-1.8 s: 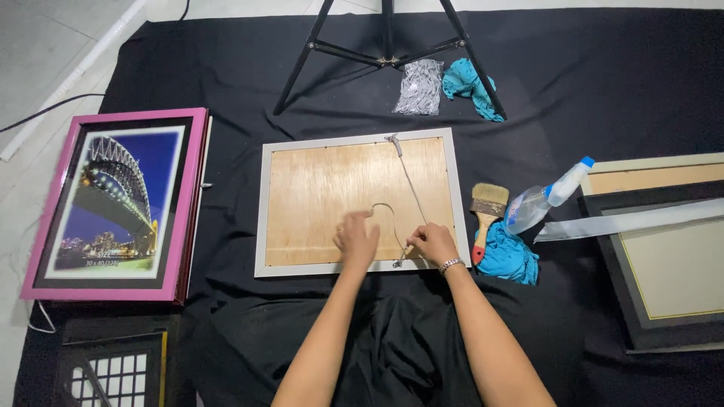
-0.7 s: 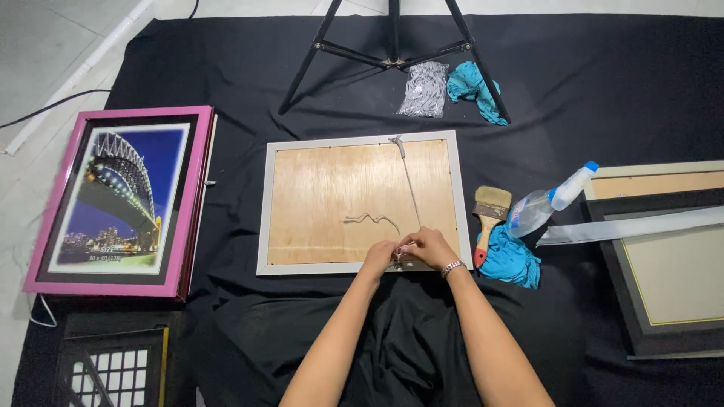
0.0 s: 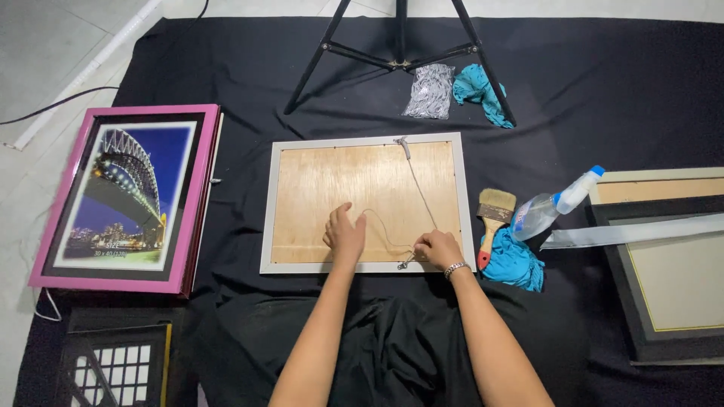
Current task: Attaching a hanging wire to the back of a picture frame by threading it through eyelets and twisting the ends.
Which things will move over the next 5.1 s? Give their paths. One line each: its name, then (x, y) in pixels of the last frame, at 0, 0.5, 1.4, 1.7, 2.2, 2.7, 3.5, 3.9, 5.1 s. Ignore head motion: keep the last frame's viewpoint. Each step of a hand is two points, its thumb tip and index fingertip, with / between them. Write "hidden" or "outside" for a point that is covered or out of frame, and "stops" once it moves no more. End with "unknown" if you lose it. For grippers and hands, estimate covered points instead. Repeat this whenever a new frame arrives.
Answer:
left hand: (363, 217)/(351, 206) (416, 252)/(409, 251) (397, 235)/(401, 244) (383, 221)/(387, 231) (374, 212)/(372, 208) (411, 248)/(403, 233) (405, 246)/(405, 254) (392, 242)/(386, 248) (420, 252)/(405, 249)

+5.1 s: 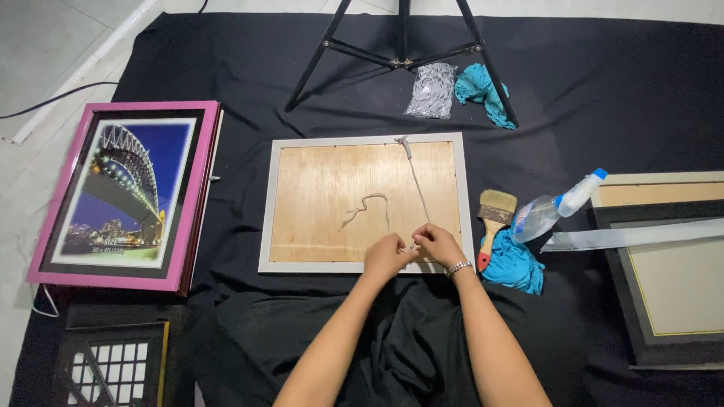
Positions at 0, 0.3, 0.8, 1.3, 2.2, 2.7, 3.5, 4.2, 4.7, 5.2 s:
left hand: (419, 253)/(404, 250) (412, 252)/(407, 254) (404, 246)/(403, 248) (391, 220)/(386, 235) (414, 252)/(408, 254) (404, 249)/(403, 251) (367, 196)/(372, 205) (413, 252)/(408, 253) (399, 253)/(400, 252) (392, 250)/(395, 250)
right hand: (415, 237)/(414, 237) (417, 239)/(416, 237) (406, 246)/(406, 245) (412, 246)/(414, 245) (413, 244)/(413, 244) (406, 252)/(403, 248) (412, 250)/(414, 247) (412, 243)/(411, 242) (412, 242)/(412, 241) (410, 247)/(410, 247)

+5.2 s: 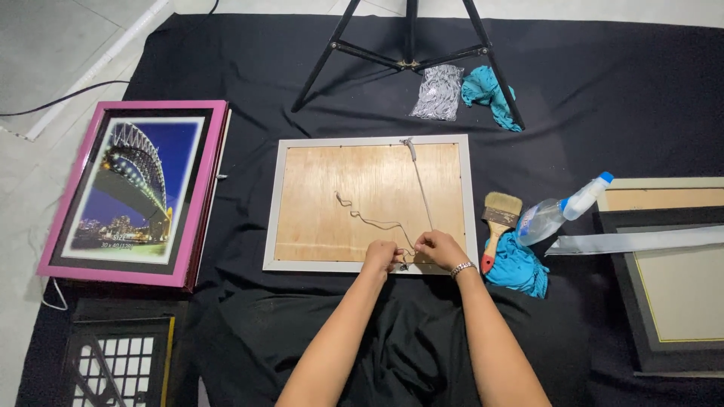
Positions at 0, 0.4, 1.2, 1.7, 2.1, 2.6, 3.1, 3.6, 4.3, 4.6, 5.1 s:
gray hanging cord: (412, 246) (410, 246) (412, 249) (414, 255) (411, 242) (418, 242) (415, 255) (426, 235) (414, 224) (426, 229) (452, 213)
left hand: (397, 250)/(400, 250) (404, 243)/(411, 239) (394, 234)/(393, 236) (366, 187)/(371, 188) (392, 248)/(394, 236) (415, 258)/(403, 261) (385, 196)/(385, 204) (401, 254)/(400, 239) (405, 195)/(415, 194) (378, 226)/(367, 211) (388, 264)/(373, 234)
right hand: (415, 246)/(415, 247) (412, 257)/(410, 251) (418, 247)/(418, 243) (422, 247)/(420, 243) (415, 243)/(412, 238) (426, 235)/(424, 232) (422, 247)/(420, 242) (423, 231)/(422, 230) (411, 251)/(402, 232) (427, 235)/(421, 235) (456, 224)/(454, 224)

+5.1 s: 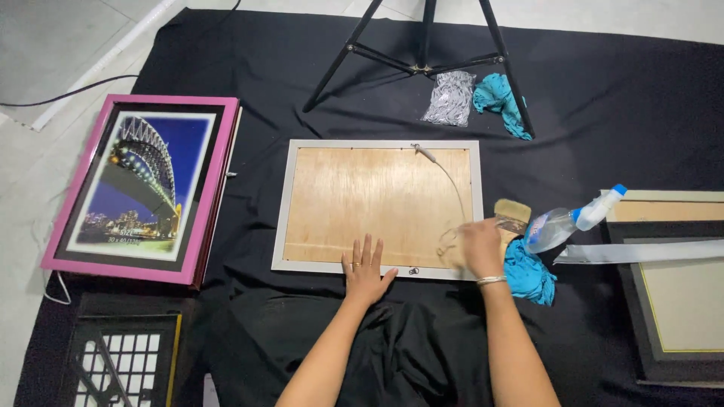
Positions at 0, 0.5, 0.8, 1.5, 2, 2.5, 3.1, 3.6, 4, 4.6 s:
white picture frame with plywood back: (381, 208) (381, 208) (381, 208) (382, 208) (383, 207) (382, 208) (377, 203) (356, 217) (354, 220) (357, 226)
gray hanging cord: (462, 220) (476, 170) (459, 160) stops
left hand: (397, 270)/(381, 240) (400, 269)/(383, 241) (398, 269)/(381, 241) (335, 251)/(326, 235) (287, 258)/(274, 258) (286, 255)/(269, 258) (273, 241)/(247, 247) (369, 263)/(368, 280) (372, 267)/(365, 284) (364, 276)/(370, 284)
right hand: (465, 231)/(463, 232) (504, 185)/(525, 157) (466, 239)/(468, 225) (468, 253)/(488, 241) (473, 255)/(487, 247) (472, 247)/(480, 255) (476, 236)/(480, 247) (435, 272)/(442, 283) (442, 237)/(452, 236) (401, 168)/(423, 175)

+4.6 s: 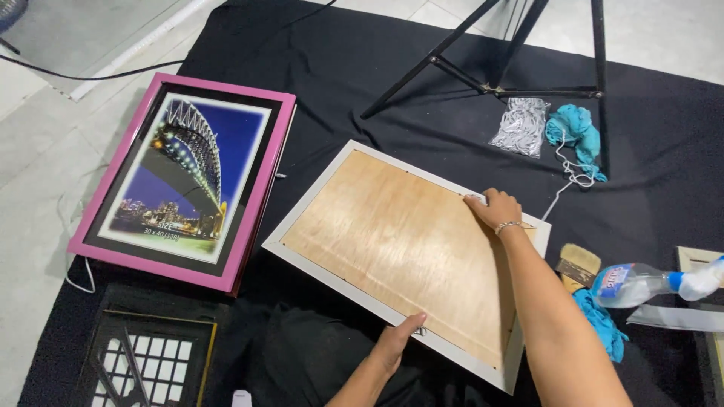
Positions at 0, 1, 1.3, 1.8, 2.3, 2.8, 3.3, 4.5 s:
white picture frame with plywood back: (409, 251) (467, 233) (477, 233) (465, 223) (459, 228) (424, 225) (408, 222) (485, 219)
gray hanging cord: (557, 198) (557, 198) (557, 198) (557, 198) (557, 198) (557, 198) (557, 198) (538, 325)
left hand: (425, 315)/(422, 319) (388, 223)/(384, 245) (404, 212)/(392, 231) (382, 212)/(376, 207) (433, 322)/(430, 331) (378, 295)/(351, 301) (349, 286)/(344, 289) (378, 213)/(362, 214)
right hand: (466, 195)/(485, 205) (544, 276)/(559, 280) (551, 283)/(562, 288) (531, 273)/(542, 271) (521, 279)/(529, 274) (469, 290)/(477, 291) (509, 219)/(512, 243) (567, 283)/(560, 296)

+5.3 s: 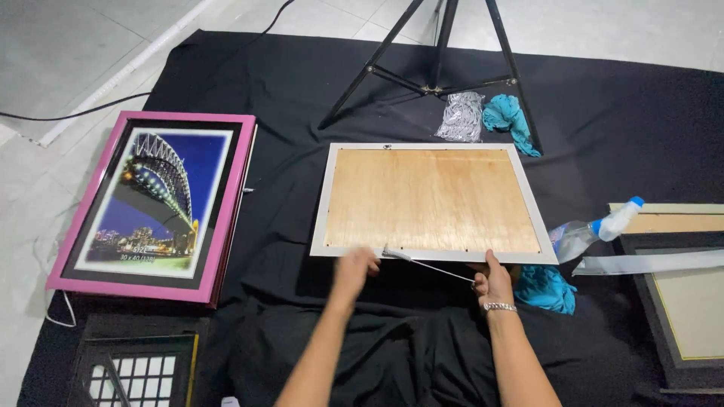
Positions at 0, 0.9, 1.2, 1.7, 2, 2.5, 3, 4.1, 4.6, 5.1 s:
white picture frame with plywood back: (428, 200) (422, 210) (425, 213) (424, 215) (425, 217) (427, 212) (423, 214) (416, 213) (428, 214) (438, 217)
gray hanging cord: (458, 276) (522, 287) (554, 286) (618, 293) (557, 256) (441, 223) (441, 214) stops
wide paintbrush with red-tipped handle: (536, 245) (536, 245) (536, 245) (536, 245) (536, 245) (536, 245) (536, 245) (544, 213) (558, 222) (558, 222)
left hand: (368, 250)/(377, 262) (385, 262)/(387, 266) (387, 264)/(402, 274) (385, 265)/(400, 273) (390, 271)/(397, 279) (392, 271)/(396, 278) (381, 268)/(388, 273) (366, 263)/(379, 271) (408, 280)/(415, 286) (377, 276)/(379, 273)
right hand: (487, 247)/(488, 262) (553, 295)/(548, 294) (606, 295)/(608, 290) outside (638, 222)/(625, 228) (437, 252)/(442, 229) (451, 292)/(455, 275) (534, 229)/(542, 226) (513, 238)/(518, 230) (428, 283)/(423, 276)

